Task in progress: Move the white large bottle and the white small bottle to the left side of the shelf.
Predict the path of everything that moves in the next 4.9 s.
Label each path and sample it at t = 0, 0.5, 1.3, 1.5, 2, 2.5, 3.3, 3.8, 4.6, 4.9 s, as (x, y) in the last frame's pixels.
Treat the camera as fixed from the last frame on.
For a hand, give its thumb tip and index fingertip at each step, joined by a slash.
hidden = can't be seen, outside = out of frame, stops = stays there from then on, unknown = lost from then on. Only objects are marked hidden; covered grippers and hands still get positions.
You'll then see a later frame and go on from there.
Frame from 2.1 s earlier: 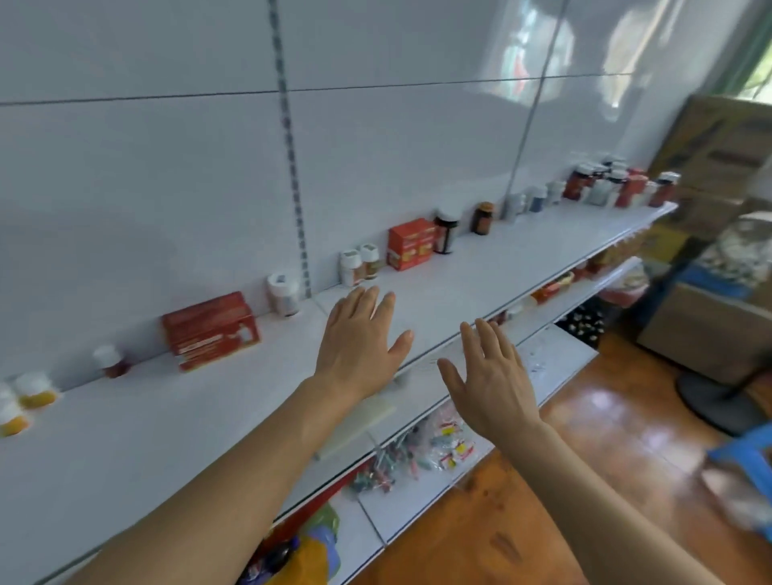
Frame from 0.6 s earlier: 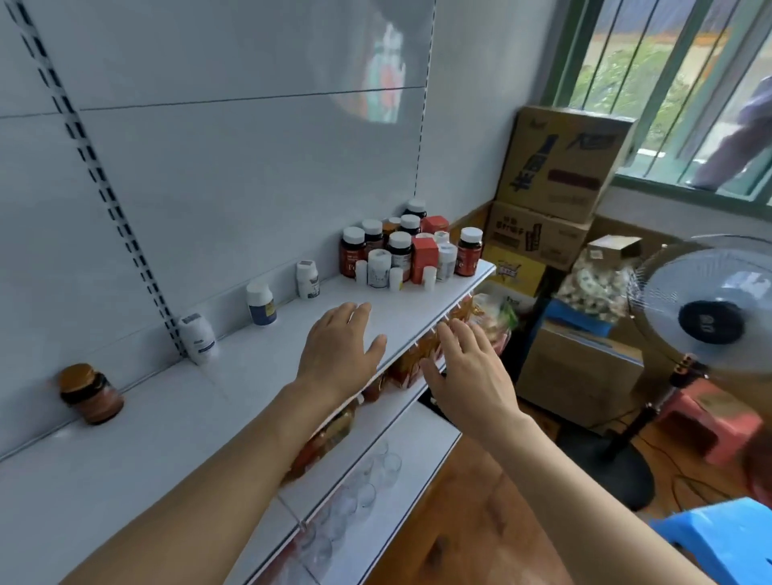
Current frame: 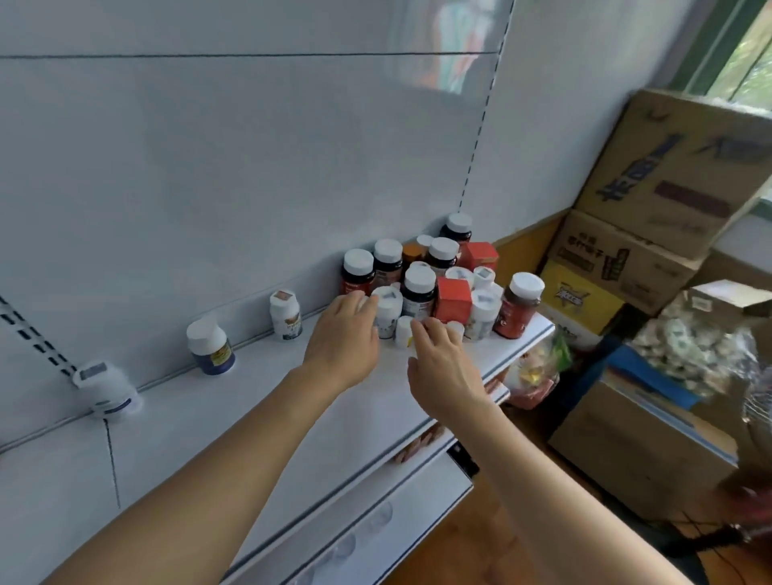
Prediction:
large white bottle with grey label: (386, 311) (391, 306) (331, 329) (316, 345) (269, 379) (198, 473) outside outside hidden hidden
small white bottle with yellow label: (404, 332) (402, 336) (365, 322) (350, 339) (310, 365) (245, 440) outside outside outside outside
left hand: (373, 323)/(373, 290) (389, 315)/(384, 294) (326, 302)/(330, 291) (311, 317)/(313, 306) (263, 349)/(251, 338) (175, 436)/(168, 422) outside outside unknown
right hand: (413, 359)/(414, 323) (417, 342)/(414, 337) (355, 310)/(356, 305) (342, 320)/(338, 320) (298, 349)/(297, 339) (232, 425)/(225, 409) outside outside outside unknown

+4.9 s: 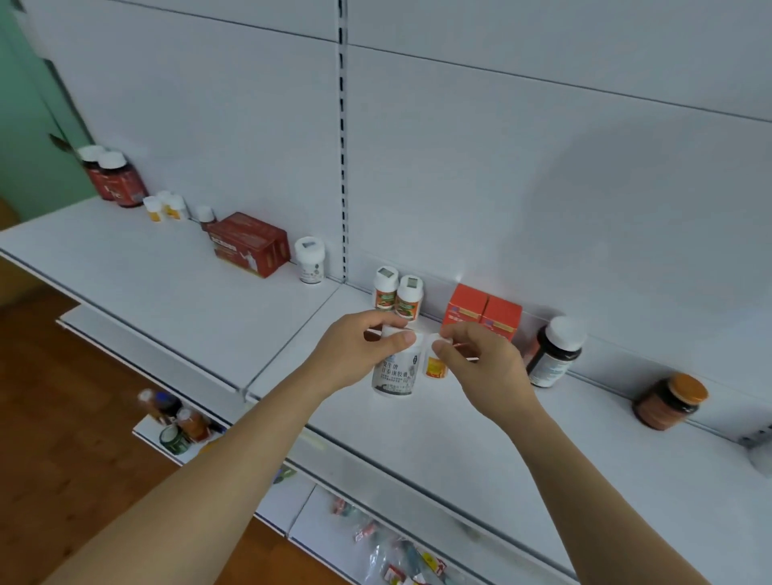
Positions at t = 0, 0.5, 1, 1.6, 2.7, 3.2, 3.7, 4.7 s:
large white bottle with grey label: (398, 363) (330, 310) (323, 271) (329, 272) stops
small white bottle with yellow label: (437, 361) (365, 317) (324, 304) (330, 296) (292, 276) (161, 251) (144, 216) (163, 213)
left hand: (411, 331)/(409, 322) (337, 286)/(337, 277) (324, 265)/(330, 246) (324, 273)/(327, 259) (266, 243)/(269, 234) (136, 235)/(145, 220) (96, 211)/(108, 195) (117, 204)/(127, 198)
right hand: (439, 341)/(440, 335) (367, 302)/(368, 298) (330, 292)/(333, 288) (335, 286)/(339, 280) (295, 274)/(298, 264) (162, 247)/(168, 241) (145, 209)/(154, 204) (162, 217)/(168, 208)

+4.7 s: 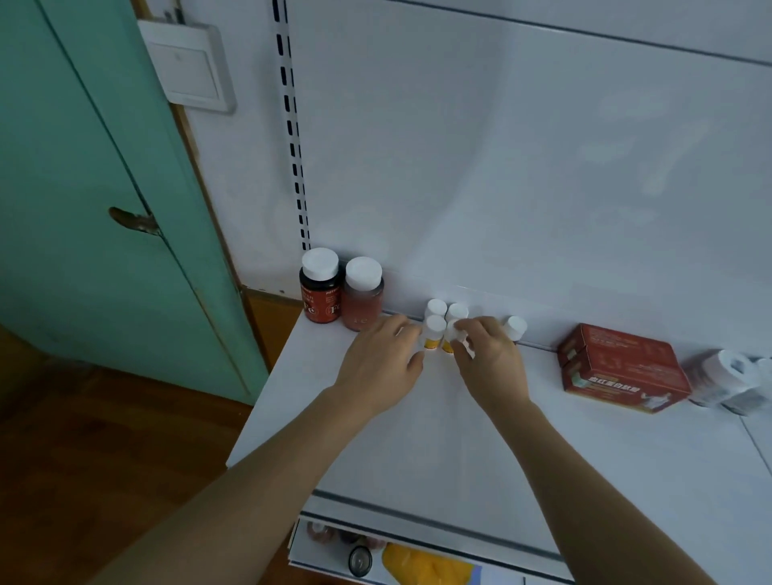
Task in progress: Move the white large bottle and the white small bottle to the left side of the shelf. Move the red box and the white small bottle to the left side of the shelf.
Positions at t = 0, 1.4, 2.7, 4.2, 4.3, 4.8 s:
left hand: (417, 350)/(415, 332) outside outside outside outside outside
right hand: (457, 346)/(458, 329) outside outside outside outside outside

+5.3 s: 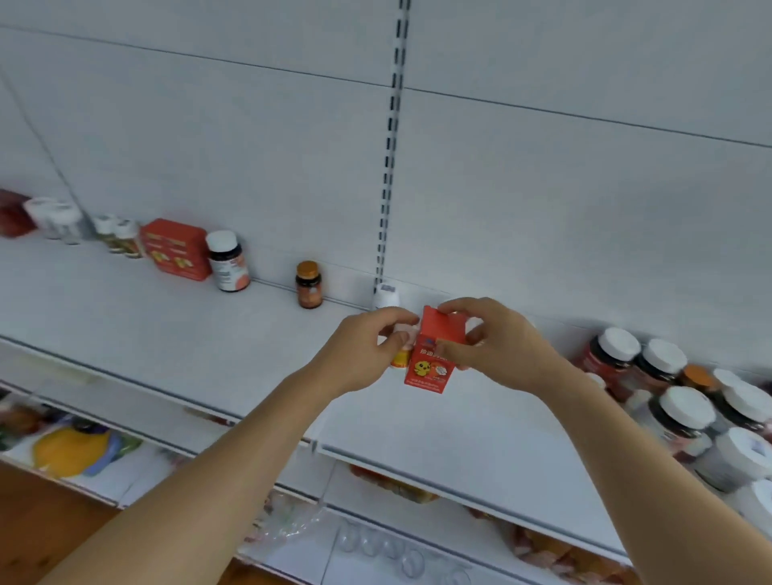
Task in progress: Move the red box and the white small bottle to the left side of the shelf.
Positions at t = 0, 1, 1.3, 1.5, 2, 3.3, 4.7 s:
small red box with yellow cartoon: (434, 350) (135, 284) (126, 264) (137, 255) (147, 263) stops
small white bottle with yellow label: (402, 346) (28, 283) (18, 263) (39, 243) (49, 232) outside outside
left hand: (405, 329)/(417, 317) (63, 287)/(72, 268) (51, 268)/(59, 251) (68, 250)/(78, 237) (82, 244)/(94, 233) outside outside
right hand: (437, 343)/(439, 307) (116, 278)/(133, 248) (111, 257)/(125, 231) (119, 249)/(137, 226) (135, 263)/(145, 238) outside/(8, 217) outside

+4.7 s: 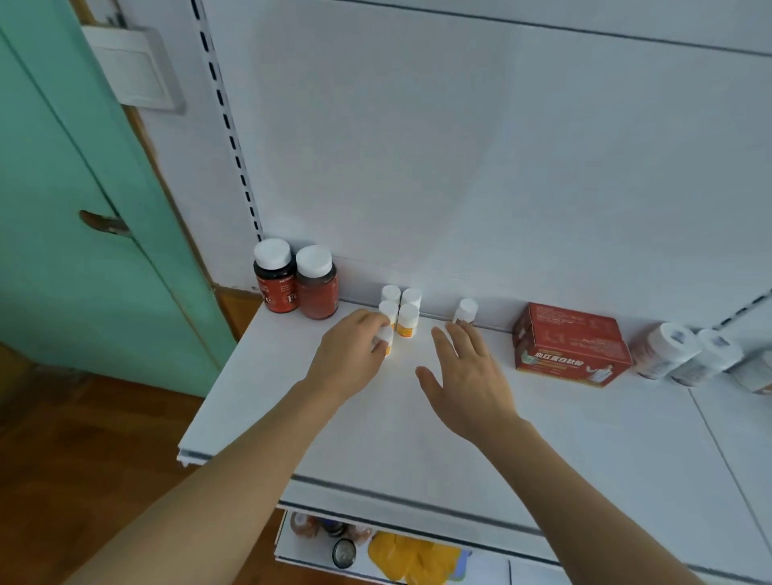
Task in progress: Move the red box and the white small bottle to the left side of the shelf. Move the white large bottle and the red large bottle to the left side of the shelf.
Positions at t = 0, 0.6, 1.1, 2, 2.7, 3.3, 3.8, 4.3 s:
left hand: (378, 340)/(384, 324) (381, 338)/(385, 323) (415, 344)/(414, 319) outside outside outside outside outside
right hand: (422, 364)/(440, 327) (424, 367)/(446, 331) (447, 377)/(476, 341) outside outside outside outside outside

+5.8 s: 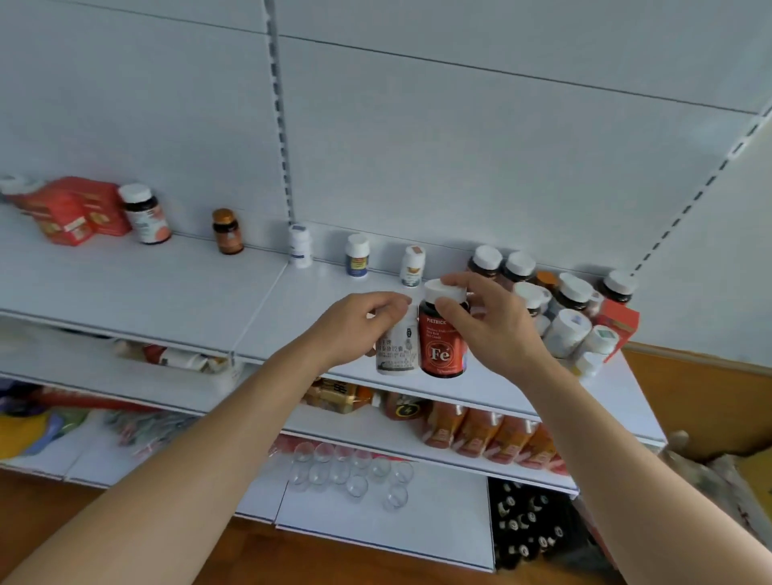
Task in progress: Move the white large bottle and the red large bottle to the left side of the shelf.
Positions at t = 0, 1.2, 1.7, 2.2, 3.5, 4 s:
large white bottle with grey label: (397, 340) (158, 255) (80, 248) (64, 228) outside outside
large red Fe bottle with white cap: (443, 330) (198, 244) (121, 242) (108, 220) outside outside
left hand: (402, 298)/(410, 295) (151, 220)/(159, 222) (64, 208)/(85, 211) (52, 191)/(70, 193) outside outside
right hand: (444, 296)/(444, 279) (186, 215)/(186, 203) (109, 214)/(110, 202) (96, 189)/(96, 176) outside outside

